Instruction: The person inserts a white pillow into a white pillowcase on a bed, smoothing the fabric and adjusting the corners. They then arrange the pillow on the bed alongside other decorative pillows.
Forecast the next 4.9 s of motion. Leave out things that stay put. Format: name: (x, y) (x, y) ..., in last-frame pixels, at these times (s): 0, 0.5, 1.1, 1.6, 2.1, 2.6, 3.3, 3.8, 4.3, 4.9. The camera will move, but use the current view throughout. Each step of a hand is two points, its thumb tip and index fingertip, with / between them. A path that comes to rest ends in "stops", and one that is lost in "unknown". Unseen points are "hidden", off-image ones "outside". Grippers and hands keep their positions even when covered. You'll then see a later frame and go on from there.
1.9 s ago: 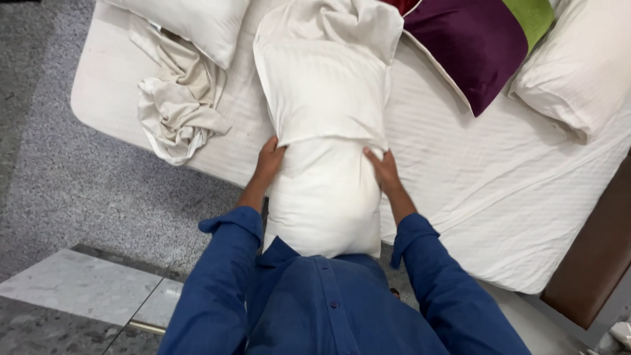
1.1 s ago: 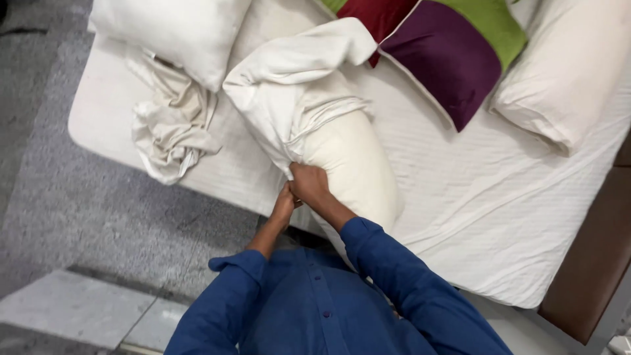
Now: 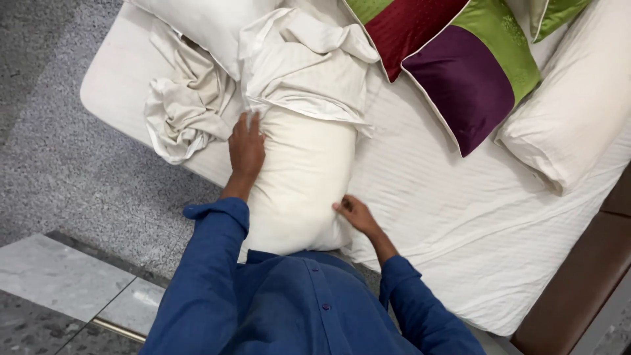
white pillow: (301, 173) (298, 165) (290, 173) (284, 177) (274, 192) (301, 215) (316, 219) (342, 259) (329, 243) (323, 229)
white pillowcase: (308, 67) (303, 63) (300, 71) (301, 74) (290, 86) (329, 121) (343, 133) (344, 162) (329, 143) (324, 127)
left hand: (261, 133)/(256, 111) (256, 107)/(260, 96) (258, 123)/(270, 109) (248, 139)/(253, 130) (239, 156)/(234, 149) (270, 193)/(268, 168) (295, 232)/(281, 210) (299, 260)/(303, 242) (284, 187)/(283, 177) (282, 173)/(274, 171)
right hand: (337, 201)/(347, 192) (348, 116)/(356, 98) (344, 145)/(344, 134) (335, 155)/(339, 147) (317, 156)/(329, 137) (350, 202)/(362, 194) (354, 210)/(359, 205) (388, 237)/(388, 221) (386, 233)/(382, 221) (366, 219)/(375, 212)

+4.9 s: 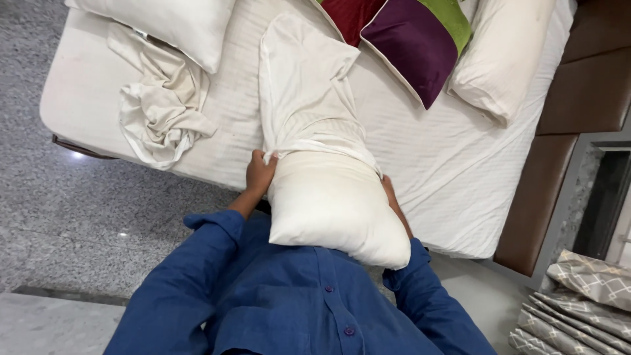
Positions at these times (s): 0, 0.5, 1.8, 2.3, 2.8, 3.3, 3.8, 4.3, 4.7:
white pillow: (330, 199) (332, 178) (325, 192) (327, 193) (322, 204) (316, 208) (318, 201) (315, 200) (322, 205)
white pillowcase: (311, 97) (315, 72) (320, 85) (320, 88) (315, 103) (303, 106) (299, 95) (295, 99) (318, 106)
left hand: (277, 154)/(266, 155) (284, 125)/(275, 114) (265, 156)/(275, 149) (291, 132)/(288, 136) (290, 157)/(275, 172) (270, 165)/(260, 150) (259, 165)/(253, 156) (254, 181)/(253, 179) (256, 191)/(260, 186)
right hand: (371, 177)/(376, 171) (379, 138)/(385, 123) (384, 156)/(382, 153) (380, 150)/(376, 148) (375, 170)/(373, 171) (363, 169)/(364, 158) (370, 154)/(366, 149) (361, 154)/(357, 149) (381, 153)/(376, 155)

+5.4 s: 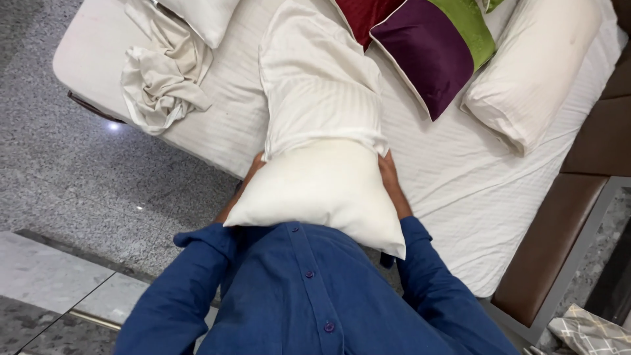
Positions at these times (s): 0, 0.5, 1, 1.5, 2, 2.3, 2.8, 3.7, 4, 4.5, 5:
white pillow: (319, 184) (311, 182) (302, 188) (303, 173) (378, 161) (371, 162) (364, 161) (331, 171) (329, 184) (324, 201) (328, 189)
white pillowcase: (321, 84) (305, 65) (302, 86) (310, 78) (308, 63) (322, 76) (317, 83) (301, 75) (286, 81) (304, 105) (308, 92)
left hand: (268, 159)/(270, 145) (256, 158)/(253, 140) (255, 163)/(255, 153) (274, 114)/(277, 109) (392, 99)/(390, 89) (328, 173)/(323, 147) (314, 147)/(312, 136) (304, 162)/(303, 157) (311, 177)/(309, 175) (280, 191)/(272, 188) (285, 163)/(276, 158)
right hand: (373, 152)/(375, 138) (362, 150)/(359, 144) (341, 234)/(354, 190) (335, 208)/(340, 176) (384, 195)/(378, 186) (390, 201)/(375, 196) (375, 191)/(362, 193) (343, 165)/(348, 160) (336, 127)/(340, 110) (364, 164)/(361, 156) (368, 139)/(361, 138)

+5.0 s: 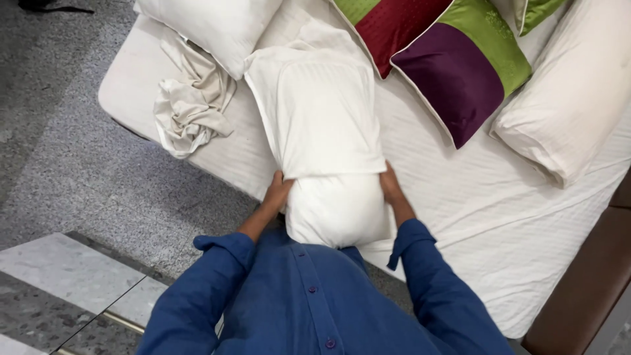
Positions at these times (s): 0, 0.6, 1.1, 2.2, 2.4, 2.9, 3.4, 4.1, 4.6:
white pillow: (335, 205) (317, 199) (318, 208) (319, 208) (323, 207) (337, 180) (335, 201) (357, 210) (341, 234)
white pillowcase: (320, 108) (306, 102) (296, 117) (302, 122) (306, 118) (292, 92) (317, 110) (337, 114) (354, 111)
left hand: (293, 178)/(286, 171) (239, 178)/(242, 176) (252, 184)/(246, 178) (256, 190)/(256, 191) (257, 194)/(253, 189) (266, 159)/(263, 145) (285, 183)/(280, 174) (355, 198)/(351, 194) (370, 212)/(369, 208)
right hand: (378, 158)/(373, 155) (376, 156)/(374, 150) (367, 166)/(366, 159) (367, 170)/(367, 169) (368, 190)/(371, 187) (380, 184)/(385, 179) (390, 187)/(395, 179) (324, 202)/(332, 187) (371, 211)/(368, 211)

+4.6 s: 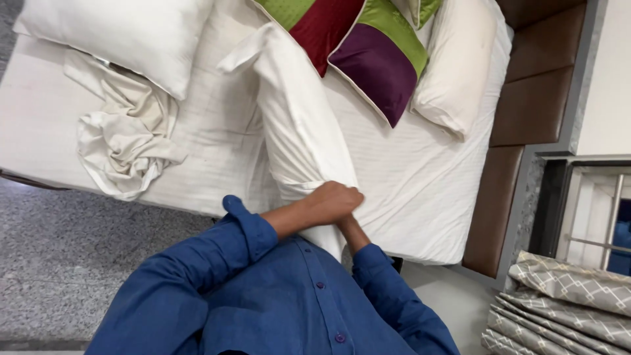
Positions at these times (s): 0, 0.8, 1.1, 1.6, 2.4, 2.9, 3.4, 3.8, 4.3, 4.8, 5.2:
white pillow: (325, 232) (325, 219) (332, 223) (341, 229) (292, 222) (303, 216) (313, 215) (304, 219) (303, 222) (308, 218) (324, 226)
white pillowcase: (301, 118) (312, 119) (307, 116) (322, 114) (256, 115) (262, 122) (268, 122) (258, 130) (257, 130) (255, 132) (259, 124)
left hand: (352, 203)/(351, 200) (293, 183)/(300, 176) (303, 209)/(305, 205) (309, 228)/(307, 223) (286, 210)/(275, 199) (283, 218)/(282, 201) (296, 223)/(291, 221) (261, 240)/(252, 235) (252, 242)/(251, 240) (272, 235)/(251, 221) (308, 195)/(297, 171)
right hand: (338, 203)/(334, 203) (347, 184)/(353, 171) (331, 183)/(340, 163) (311, 187)/(313, 169) (289, 209)/(287, 199) (303, 180)/(300, 173) (319, 180)/(316, 169) (328, 172)/(322, 168) (327, 179)/(321, 179) (318, 175)/(314, 168) (312, 187)/(307, 176)

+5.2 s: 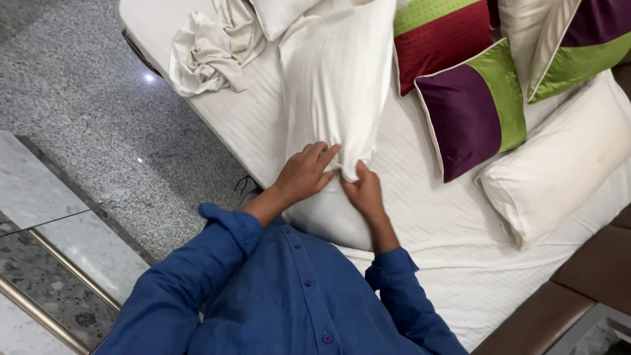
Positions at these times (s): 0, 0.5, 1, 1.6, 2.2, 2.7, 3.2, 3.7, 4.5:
white pillow: (327, 212) (341, 209) (324, 216) (332, 213) (345, 215) (333, 199) (317, 219) (329, 179) (386, 104)
white pillowcase: (333, 84) (339, 102) (334, 105) (339, 103) (355, 115) (354, 102) (338, 130) (343, 109) (334, 173)
left hand: (331, 172)/(337, 143) (319, 180)/(330, 175) (334, 186)/(339, 180) (352, 196)/(368, 188) (298, 196)/(296, 178) (273, 157)/(275, 150) (243, 193)/(238, 187) (235, 143)/(235, 141) (246, 33)/(250, 18)
right hand: (341, 173)/(344, 161) (340, 221)/(382, 200) (336, 200)/(340, 193) (359, 187)/(368, 174) (394, 193)/(393, 184) (408, 177)/(404, 173) (382, 220)/(383, 231) (433, 205)/(437, 202) (509, 167)/(519, 141)

